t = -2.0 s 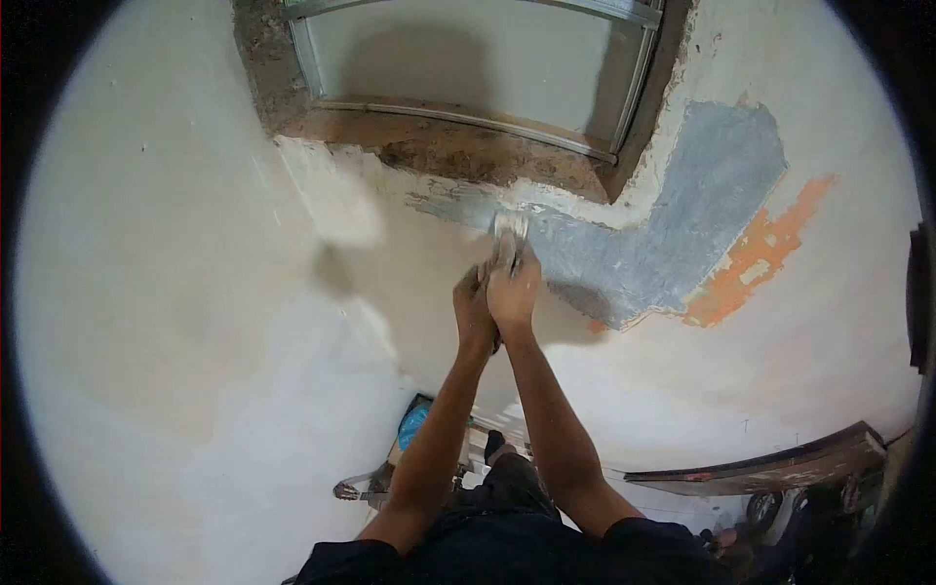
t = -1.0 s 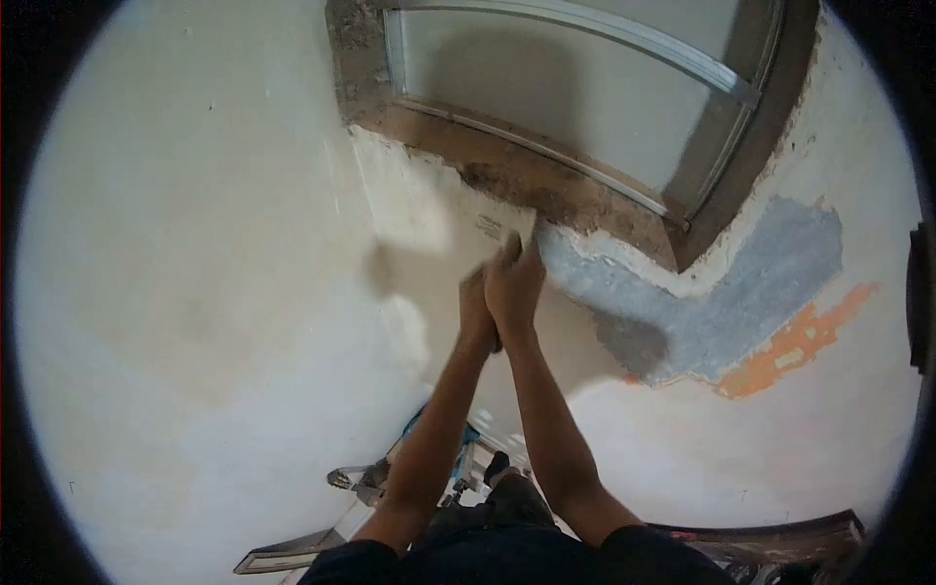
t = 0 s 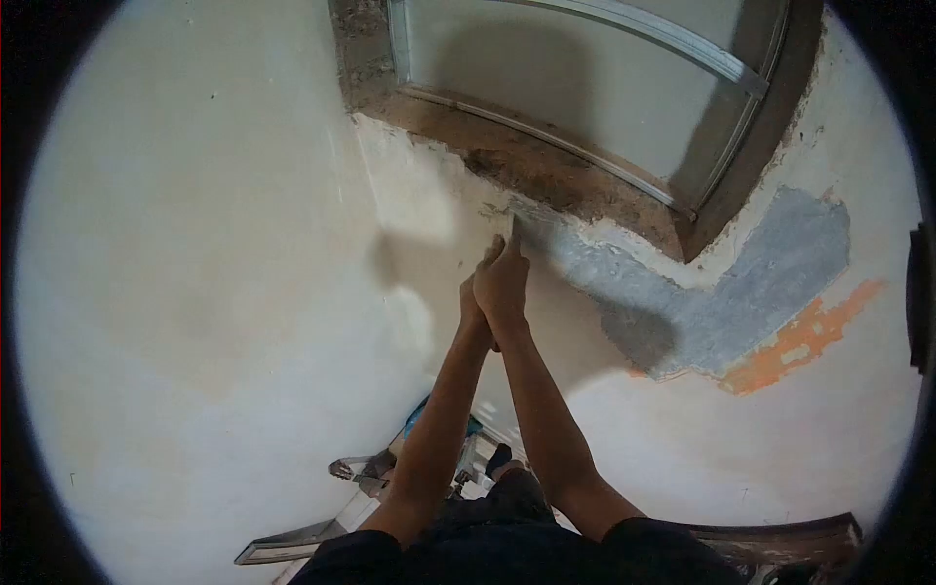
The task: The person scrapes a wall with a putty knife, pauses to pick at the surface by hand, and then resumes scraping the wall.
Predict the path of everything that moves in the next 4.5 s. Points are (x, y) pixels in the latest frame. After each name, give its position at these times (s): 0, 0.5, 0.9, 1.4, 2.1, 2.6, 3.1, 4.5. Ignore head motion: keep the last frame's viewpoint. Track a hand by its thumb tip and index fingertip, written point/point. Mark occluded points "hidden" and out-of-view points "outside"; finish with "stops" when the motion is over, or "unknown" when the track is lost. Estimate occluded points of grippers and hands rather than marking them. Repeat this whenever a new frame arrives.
putty knife with black and green handle: (499, 260) (521, 280) (522, 260) (517, 258) (565, 502) (582, 486) (617, 477) (684, 391)
left hand: (508, 270)/(511, 257) (532, 299)/(533, 279) (546, 288)/(534, 255) (530, 273)/(537, 263) (456, 434)/(443, 432) (473, 468)/(462, 463) (446, 468)/(438, 466) (669, 402)/(677, 404)
right hand: (497, 246)/(508, 238) (507, 266)/(519, 249) (515, 251)/(522, 247) (511, 244)/(521, 234) (573, 484)/(567, 485) (585, 471)/(580, 472) (618, 464)/(629, 455) (682, 387)/(705, 379)

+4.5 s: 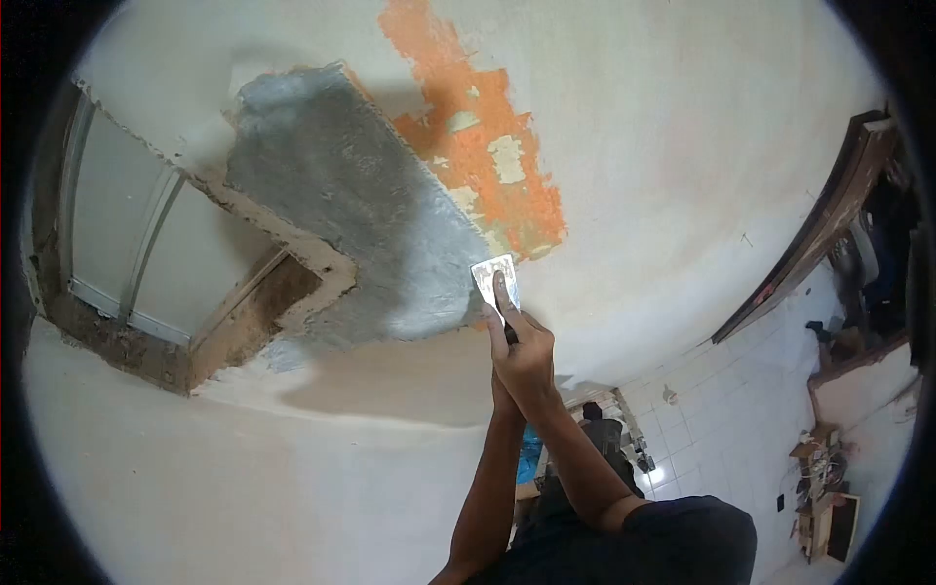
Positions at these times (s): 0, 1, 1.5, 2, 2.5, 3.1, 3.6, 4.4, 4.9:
putty knife with black and green handle: (505, 309) (499, 278) (465, 231) (499, 324) (506, 312) (452, 208) (489, 404) (434, 217) (465, 284)
left hand: (503, 333)/(527, 314) (509, 318)/(534, 294) (496, 296)/(526, 267) (492, 345)/(514, 314) (514, 312)/(533, 291) (472, 258)/(500, 241) (533, 411)/(523, 386) (466, 266)/(481, 234) (507, 341)/(496, 308)
right hand: (492, 313)/(502, 281) (478, 284)/(480, 240) (434, 239)/(443, 194) (489, 326)/(491, 279) (505, 318)/(504, 280) (430, 222)/(428, 169) (482, 384)/(477, 353) (415, 227)/(413, 161) (438, 299)/(444, 237)

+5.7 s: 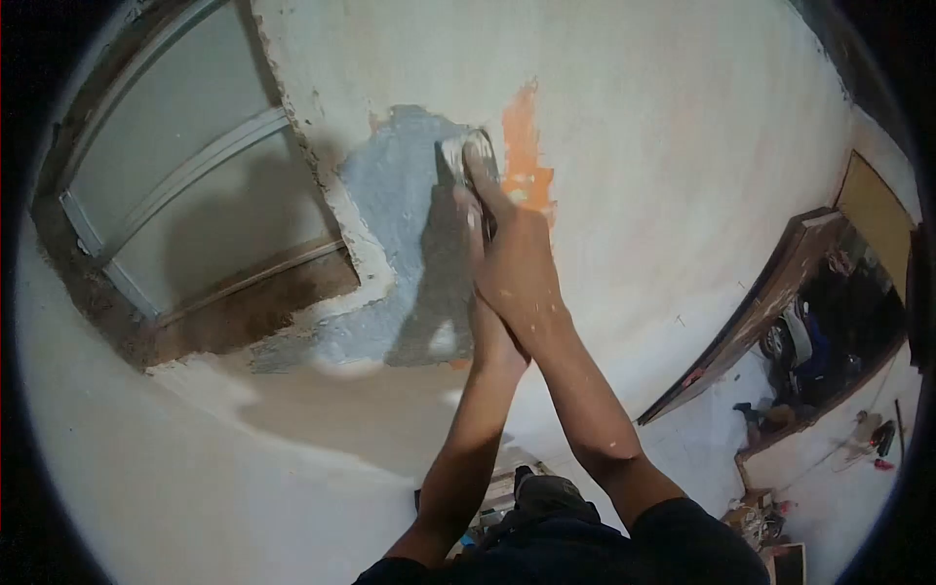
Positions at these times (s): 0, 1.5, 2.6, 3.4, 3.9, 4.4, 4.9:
putty knife with black and green handle: (480, 208) (492, 267) (510, 238) (488, 316) (514, 242) (468, 340) (531, 270)
left hand: (490, 265)/(501, 249) (518, 334)/(511, 314) (518, 287)/(531, 277) (507, 369)/(511, 352) (521, 294)/(534, 285) (497, 365)/(508, 346) (543, 321)/(547, 314)
right hand: (469, 218)/(475, 174) (473, 265)/(488, 220) (493, 226)/(499, 197) (475, 325)/(481, 285) (504, 236)/(507, 209) (463, 339)/(458, 315) (519, 268)/(525, 229)

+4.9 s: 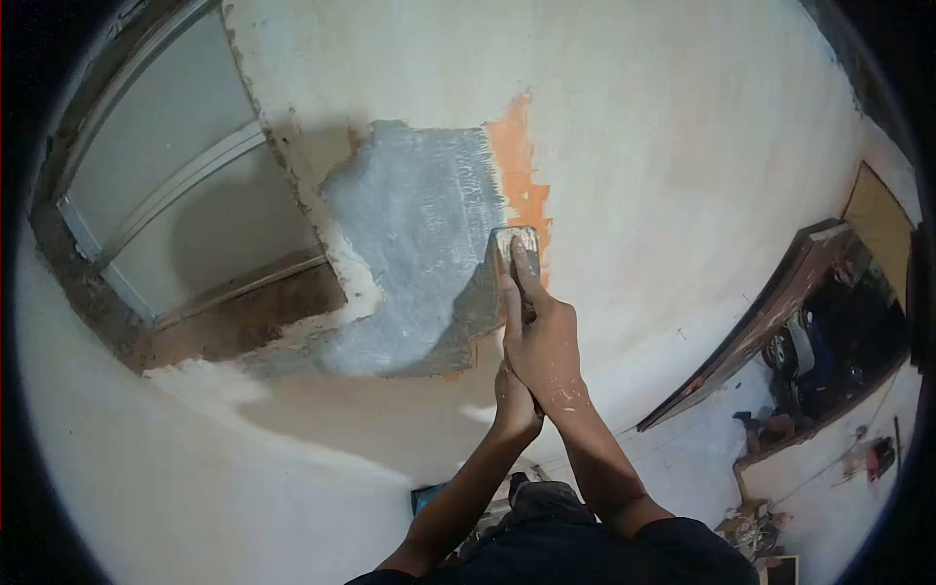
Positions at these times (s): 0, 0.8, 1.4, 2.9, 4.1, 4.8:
putty knife with black and green handle: (522, 291) (490, 165) (518, 307) (453, 431) (502, 218) (511, 241)
left hand: (533, 343)/(539, 334) (497, 265)/(515, 251) (521, 351)/(534, 339) (458, 501)/(453, 503) (316, 302)/(313, 297) (314, 303)/(310, 301)
right hand: (508, 290)/(517, 249) (464, 205)/(477, 208) (500, 310)/(507, 270) (438, 437)/(438, 412) (487, 205)/(492, 169) (493, 198)/(497, 162)

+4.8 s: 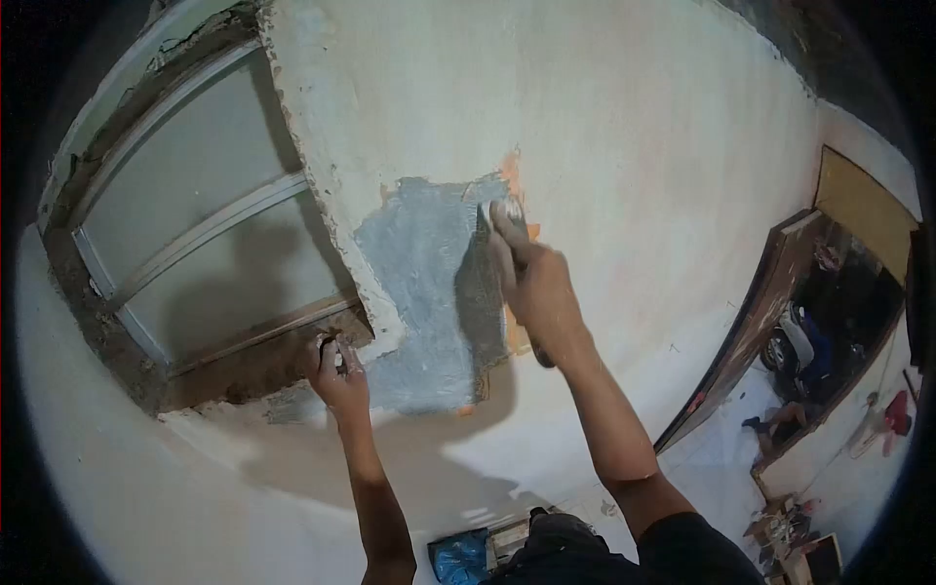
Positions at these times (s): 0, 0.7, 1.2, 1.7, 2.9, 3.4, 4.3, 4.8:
putty knife with black and green handle: (516, 268) (520, 238) (516, 277) (516, 240) (489, 254) (470, 292) (571, 345) (577, 190)
right hand: (499, 234)/(499, 207) (500, 215)/(500, 193) (494, 237)/(497, 213) (490, 218)/(489, 193) (466, 228)/(466, 204) (447, 263)/(453, 234) (571, 340)/(560, 344) (567, 198)/(563, 207)

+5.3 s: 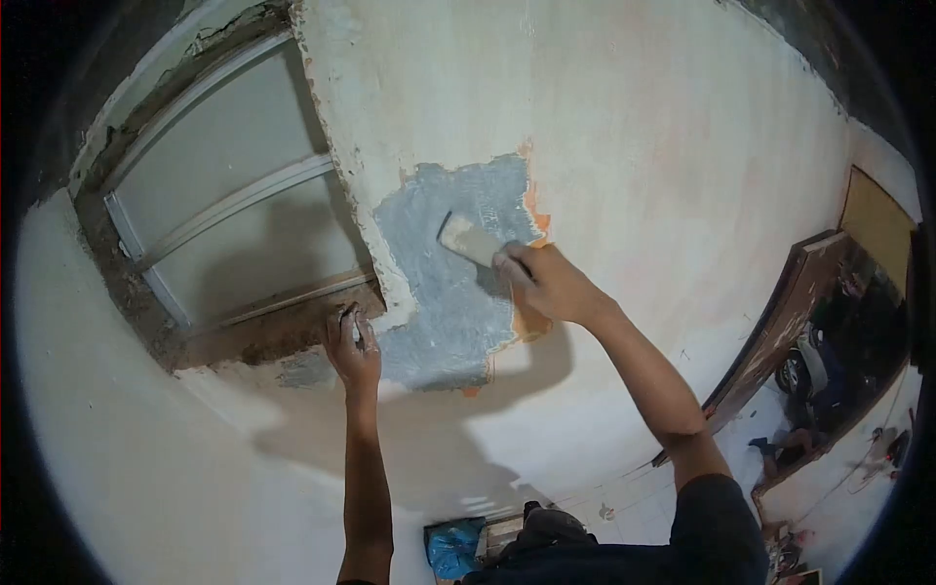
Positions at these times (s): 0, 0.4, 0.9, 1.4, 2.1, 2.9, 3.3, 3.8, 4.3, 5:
putty knife with black and green handle: (509, 260) (545, 227) (530, 263) (496, 206) (542, 298) (473, 234) (473, 244) (522, 281) (552, 262) (552, 339)
right hand: (510, 241)/(519, 253) (524, 221)/(527, 253) (520, 242)/(519, 253) (490, 190)/(491, 224) (529, 258)/(535, 292) (460, 208)/(462, 244) (453, 215)/(454, 241) (520, 234)/(515, 258) (539, 209)/(535, 244) (550, 291)/(546, 315)

